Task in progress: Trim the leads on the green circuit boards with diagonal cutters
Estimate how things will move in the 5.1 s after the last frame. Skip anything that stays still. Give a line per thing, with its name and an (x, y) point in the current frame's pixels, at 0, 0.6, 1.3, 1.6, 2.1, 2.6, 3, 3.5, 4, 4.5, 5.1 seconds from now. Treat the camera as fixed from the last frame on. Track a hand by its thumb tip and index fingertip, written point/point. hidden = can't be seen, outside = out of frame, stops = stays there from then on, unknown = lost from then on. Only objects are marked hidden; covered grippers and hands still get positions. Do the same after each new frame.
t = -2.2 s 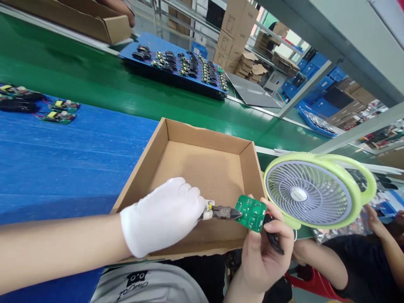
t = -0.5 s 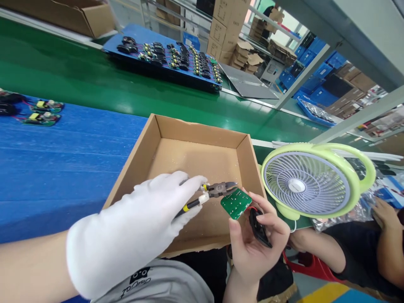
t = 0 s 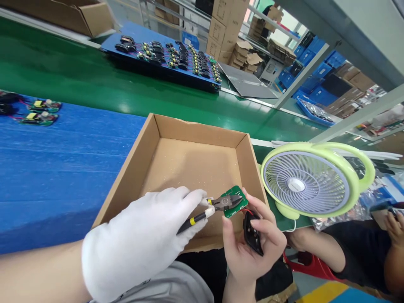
left hand: (195, 209)/(197, 210) (194, 209)/(197, 214) (190, 209)/(194, 213) (185, 210)/(195, 209) (178, 213)/(190, 215) (180, 219)/(186, 219) (189, 216)/(190, 223) unknown

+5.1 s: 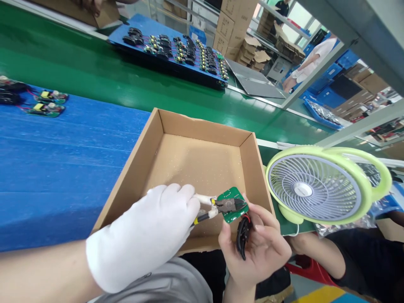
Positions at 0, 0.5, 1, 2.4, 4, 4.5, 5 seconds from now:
diagonal cutters with black and yellow handles: (214, 208) (214, 209) (209, 203) (201, 200) hidden (205, 212) (204, 210)
green circuit board with wired black plug: (232, 205) (232, 205) (233, 209) (234, 214) (239, 207) (239, 207) (236, 204)
right hand: (226, 217)/(254, 227) (225, 217)/(255, 227) (224, 220)/(256, 227) (239, 222)/(258, 221) (226, 219)/(255, 225) stops

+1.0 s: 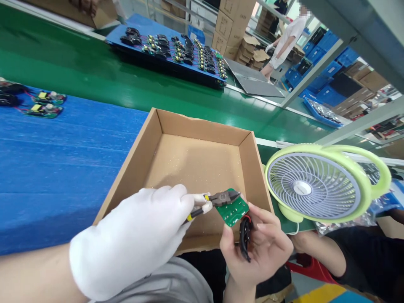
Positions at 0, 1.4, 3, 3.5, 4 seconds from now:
diagonal cutters with black and yellow handles: (208, 203) (200, 200) hidden (204, 211) (203, 209)
left hand: (170, 207)/(182, 216) (180, 201)/(182, 214) unknown
right hand: (224, 219)/(255, 226) (238, 221)/(257, 220) (225, 218)/(253, 224) stops

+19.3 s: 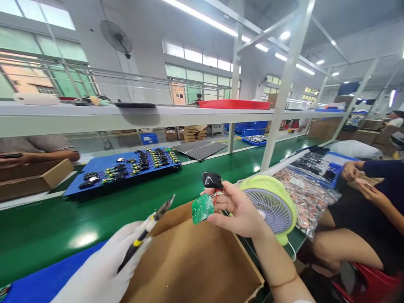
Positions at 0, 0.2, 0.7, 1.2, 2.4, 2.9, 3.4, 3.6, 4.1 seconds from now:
diagonal cutters with black and yellow handles: (169, 257) (174, 270) (185, 298) (189, 292) outside (191, 300) (193, 301) outside outside
green circuit board with wired black plug: (203, 208) (208, 218) (215, 281) (213, 273) (217, 267) (217, 266) (218, 264) (218, 264) (215, 268)
right hand: (197, 230)/(203, 195) (206, 244)/(209, 207) (217, 290)/(220, 265) (217, 285)/(216, 259) (219, 281)/(222, 254) (219, 279)/(221, 252) (220, 275)/(224, 253) (218, 274)/(223, 256) (218, 282)/(219, 254)

